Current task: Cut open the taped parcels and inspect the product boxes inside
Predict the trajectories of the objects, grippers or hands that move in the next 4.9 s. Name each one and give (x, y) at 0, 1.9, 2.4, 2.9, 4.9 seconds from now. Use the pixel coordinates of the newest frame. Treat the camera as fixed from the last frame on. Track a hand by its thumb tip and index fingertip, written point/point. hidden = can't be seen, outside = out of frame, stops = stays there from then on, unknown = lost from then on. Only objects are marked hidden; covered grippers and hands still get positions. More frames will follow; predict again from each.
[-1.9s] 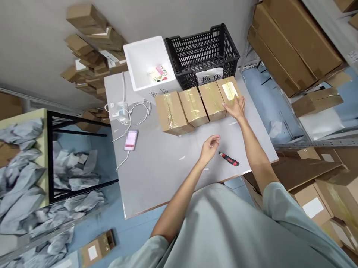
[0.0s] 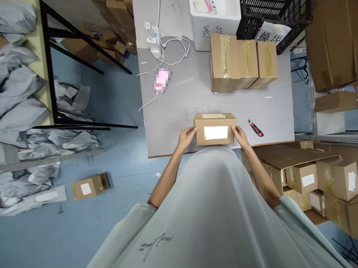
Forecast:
small taped cardboard box with white labels: (215, 130) (213, 125) (211, 125) (212, 127) (223, 126)
left hand: (197, 129)/(197, 128) (191, 127)/(193, 127) (199, 133)/(197, 130) (192, 131)/(194, 131) (203, 120)/(208, 125)
right hand: (231, 126)/(229, 128) (229, 129)/(229, 121) (228, 128)/(225, 127) (230, 127)/(228, 127) (236, 123)/(235, 119)

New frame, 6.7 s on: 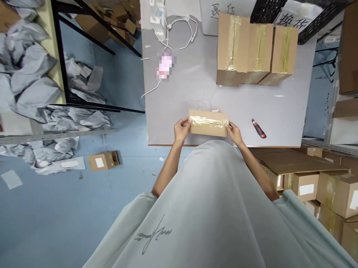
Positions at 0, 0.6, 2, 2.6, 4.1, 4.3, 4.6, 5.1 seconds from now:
small taped cardboard box with white labels: (209, 124) (224, 125) (231, 122) (214, 123) stops
large taped cardboard box: (233, 48) (233, 48) (233, 48) (233, 48) (251, 53) (254, 50) stops
medium cardboard box with yellow tape: (259, 52) (259, 52) (259, 52) (259, 52) (282, 55) stops
narrow cardboard box with yellow tape: (284, 54) (284, 54) (284, 54) (284, 54) (308, 56) stops
red and black utility knife: (259, 129) (259, 129) (259, 129) (259, 129) hidden hidden (259, 126) (240, 110)
left hand: (192, 120)/(190, 120) (206, 119)/(207, 123) (213, 122)/(212, 125) (198, 122)/(196, 123) (242, 68)/(233, 62) (241, 75)/(229, 66) (219, 111)/(206, 98) (205, 127)/(200, 111)
right hand: (226, 124)/(223, 121) (239, 122)/(240, 118) unknown

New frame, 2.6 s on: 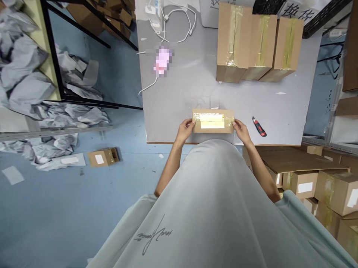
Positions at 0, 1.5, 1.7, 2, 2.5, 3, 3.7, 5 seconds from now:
large taped cardboard box: (234, 41) (253, 47) (255, 45) stops
medium cardboard box with yellow tape: (261, 45) (285, 49) stops
narrow cardboard box with yellow tape: (288, 48) (312, 51) stops
red and black utility knife: (260, 127) hidden hidden (260, 124) (239, 108) (196, 122) (194, 122) (257, 120)
left hand: (196, 120)/(194, 121) (243, 64)/(233, 57) (241, 71)/(229, 61) (218, 109)/(204, 95) (204, 126)/(198, 108) (202, 127)/(200, 110) (202, 126)/(200, 110) (197, 124)/(191, 108)
right hand: (232, 122)/(230, 119) (294, 70)/(295, 76) unknown

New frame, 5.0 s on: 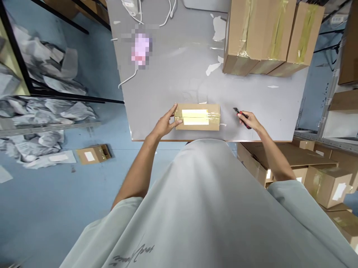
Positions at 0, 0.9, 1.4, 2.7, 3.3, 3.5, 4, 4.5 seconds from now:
red and black utility knife: (243, 118) (225, 110) (215, 110) (183, 129) (194, 147) (210, 136) (219, 121) (216, 119)
left hand: (182, 121)/(176, 104) (186, 119)/(183, 108) (174, 100)/(177, 96) (181, 114)/(184, 113) (180, 113)/(182, 111) (187, 116)/(189, 107) (213, 129)/(210, 108) (211, 128)/(211, 109)
right hand: (234, 114)/(235, 118) (212, 107)/(220, 108) (205, 109)/(213, 114) (180, 133)/(187, 125) (192, 150)/(194, 140) (207, 139)/(209, 127) (217, 123)/(217, 111) (215, 121)/(217, 109)

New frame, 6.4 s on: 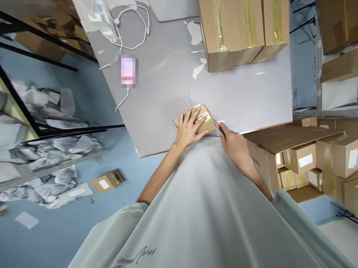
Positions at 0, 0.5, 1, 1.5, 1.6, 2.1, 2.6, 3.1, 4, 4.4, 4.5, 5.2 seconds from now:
small taped cardboard box with white labels: (197, 121) (187, 128) (203, 119) (200, 121) (201, 120) (201, 120) (203, 119) (200, 120) (209, 115) stops
red and black utility knife: (221, 130) (222, 119) (224, 110) (198, 127) (197, 127) (196, 124) (213, 117) (250, 108) (226, 111) (224, 116) (211, 124) (200, 130)
left hand: (209, 131)/(206, 116) (175, 131)/(157, 123) (181, 119)/(184, 115) (190, 133)/(186, 117) (190, 133)/(186, 117) (190, 133)/(187, 117) (190, 131)/(185, 116) (186, 130)/(180, 116) (192, 117)/(193, 111) (191, 114)/(191, 112) stops

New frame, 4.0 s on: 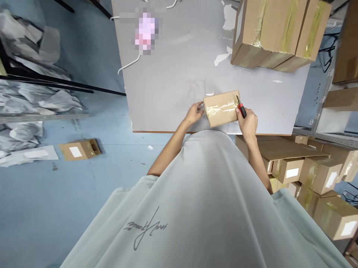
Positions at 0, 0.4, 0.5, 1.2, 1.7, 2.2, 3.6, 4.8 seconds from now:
red and black utility knife: (242, 109) (241, 112) (227, 116) (213, 119) (210, 119) (209, 121) (240, 107) (247, 119)
left hand: (204, 105)/(205, 99) (208, 101)/(208, 99) (207, 101)/(208, 99) (207, 101)/(208, 99) (205, 101)/(208, 100) (202, 99)/(206, 98) (234, 126)/(239, 110) (231, 126)/(237, 114)
right hand: (238, 108)/(239, 110) (235, 113)/(240, 104) (222, 119)/(225, 106) (211, 121)/(213, 111) (210, 125)/(213, 116) (211, 130)/(213, 120) (239, 115)/(244, 105) (246, 127)/(247, 121)

